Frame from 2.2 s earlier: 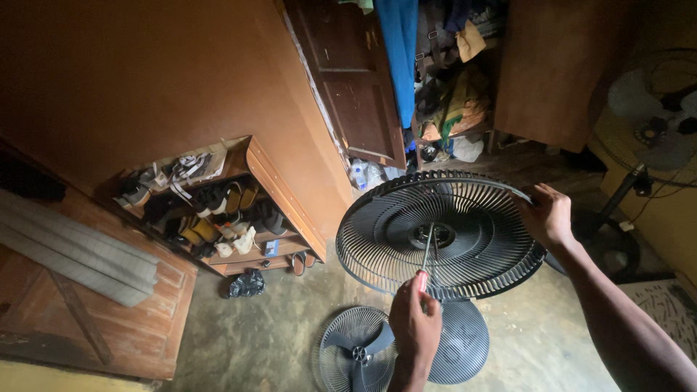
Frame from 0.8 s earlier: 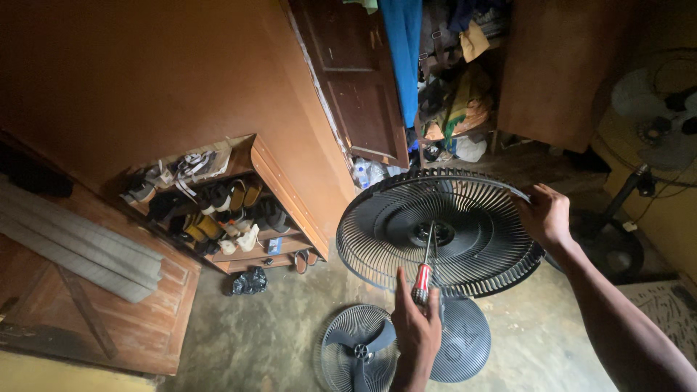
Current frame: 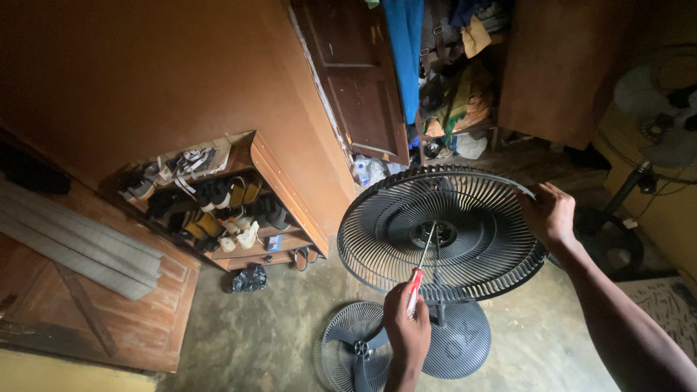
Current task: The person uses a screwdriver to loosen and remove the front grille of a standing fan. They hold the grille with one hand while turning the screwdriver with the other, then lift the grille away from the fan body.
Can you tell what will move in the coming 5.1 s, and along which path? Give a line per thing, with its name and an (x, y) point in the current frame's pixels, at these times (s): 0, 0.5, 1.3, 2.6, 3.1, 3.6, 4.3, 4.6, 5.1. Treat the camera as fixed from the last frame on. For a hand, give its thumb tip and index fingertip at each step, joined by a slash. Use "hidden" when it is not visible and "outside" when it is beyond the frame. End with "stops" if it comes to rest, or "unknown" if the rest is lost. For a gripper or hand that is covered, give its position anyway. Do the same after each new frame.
red-handled screwdriver: (419, 269) (411, 277) (403, 284) (403, 277) stops
left hand: (419, 299)/(411, 282) (411, 311)/(402, 293) (404, 313)/(396, 297) (406, 306)/(398, 289) (406, 306)/(398, 290) (406, 307)/(397, 289) (408, 300)/(395, 287) (407, 298)/(392, 289) (408, 299)/(398, 291)

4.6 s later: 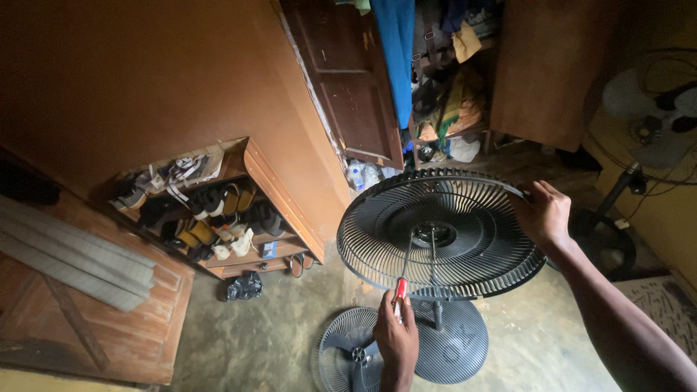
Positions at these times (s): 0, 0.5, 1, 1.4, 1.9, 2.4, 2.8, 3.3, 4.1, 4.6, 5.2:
left hand: (405, 300)/(390, 291) (406, 301)/(395, 294) (416, 304)/(388, 282) (397, 293)/(389, 286) (401, 297)/(383, 280) (398, 296)/(384, 280) (407, 294)/(369, 282) (405, 297)/(379, 279) (391, 288)/(379, 273) (392, 287)/(364, 274) (396, 288)/(388, 275)

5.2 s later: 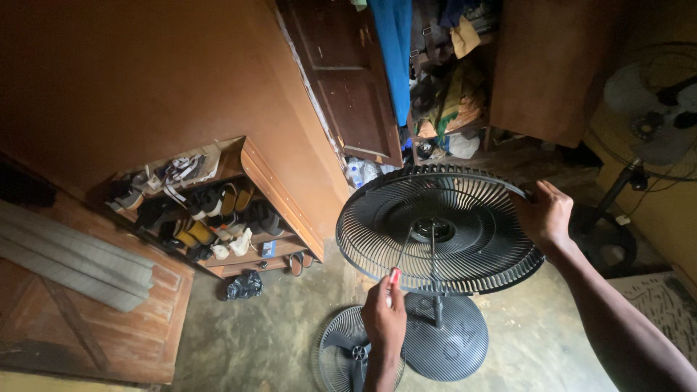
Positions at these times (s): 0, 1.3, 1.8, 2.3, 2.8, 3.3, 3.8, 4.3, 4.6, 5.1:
left hand: (397, 285)/(388, 272) (404, 299)/(404, 277) (397, 301)/(392, 276) (393, 300)/(387, 282) (393, 299)/(385, 281) (395, 298)/(387, 281) (396, 299)/(387, 285) (392, 292)/(387, 291) (402, 304)/(396, 281) (405, 298)/(392, 282)

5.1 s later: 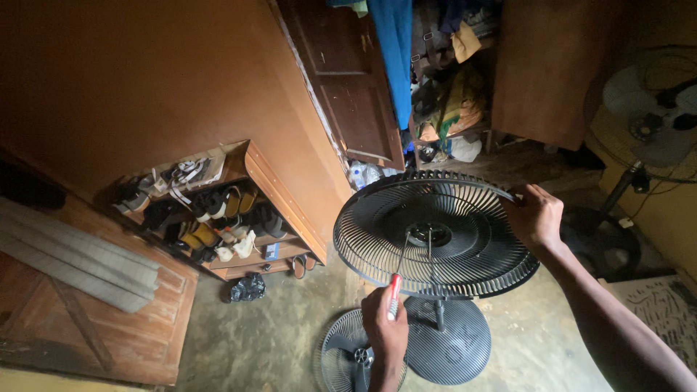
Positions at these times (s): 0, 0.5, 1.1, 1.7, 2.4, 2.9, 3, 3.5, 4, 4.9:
red-handled screwdriver: (396, 274) (394, 271) (392, 269) (391, 265) (392, 263) (386, 258) (386, 257) (385, 257) (383, 257) (390, 263)
left hand: (400, 299)/(387, 282) (396, 299)/(389, 274) (405, 293)/(367, 272) (385, 286)/(361, 274) (392, 287)/(387, 268) (382, 279)/(381, 259) (380, 280)/(374, 255) (385, 281)/(366, 252) (384, 283)/(371, 253) (386, 278)/(382, 270)

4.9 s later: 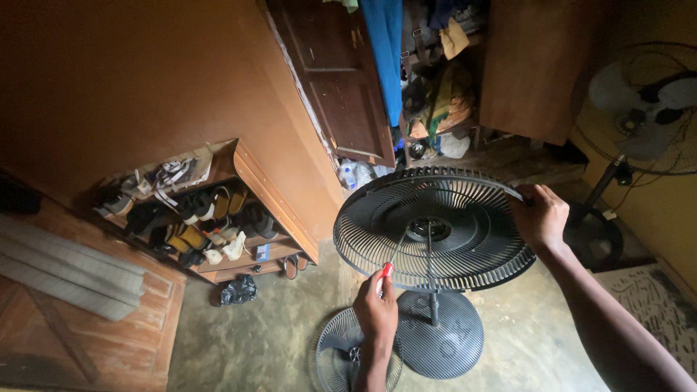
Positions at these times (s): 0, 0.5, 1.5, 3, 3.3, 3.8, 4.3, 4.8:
left hand: (386, 277)/(382, 269) (389, 281)/(384, 274) (395, 281)/(389, 274) (399, 287)/(394, 273) (403, 290)/(384, 268) (407, 286)/(376, 264) (400, 279)/(366, 263) (391, 277)/(366, 260)
right hand: (508, 196)/(520, 191) (500, 200)/(524, 195) (507, 221)/(521, 219) (431, 233)/(434, 249) stops

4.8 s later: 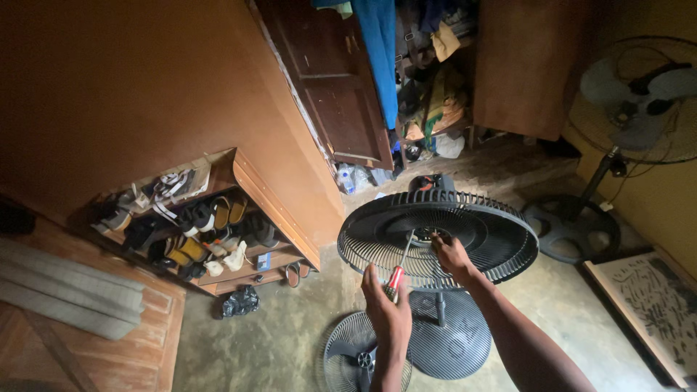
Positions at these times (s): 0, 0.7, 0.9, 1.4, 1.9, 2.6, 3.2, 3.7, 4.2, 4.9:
left hand: (398, 281)/(371, 265) (403, 285)/(399, 267) (408, 286)/(382, 263) (410, 288)/(385, 266) (411, 286)/(386, 264) (389, 280)/(384, 267) (398, 285)/(396, 269) (390, 285)/(384, 271) (393, 291)/(392, 274) (399, 292)/(397, 278)
right hand: (434, 234)/(434, 247) (434, 232)/(436, 248) (434, 232)/(437, 248) (432, 233)/(435, 248) (432, 233)/(435, 249) (434, 234)/(437, 249) (434, 233)/(437, 248) (432, 234)/(436, 250) (436, 232)/(428, 236) (437, 231)/(433, 233)

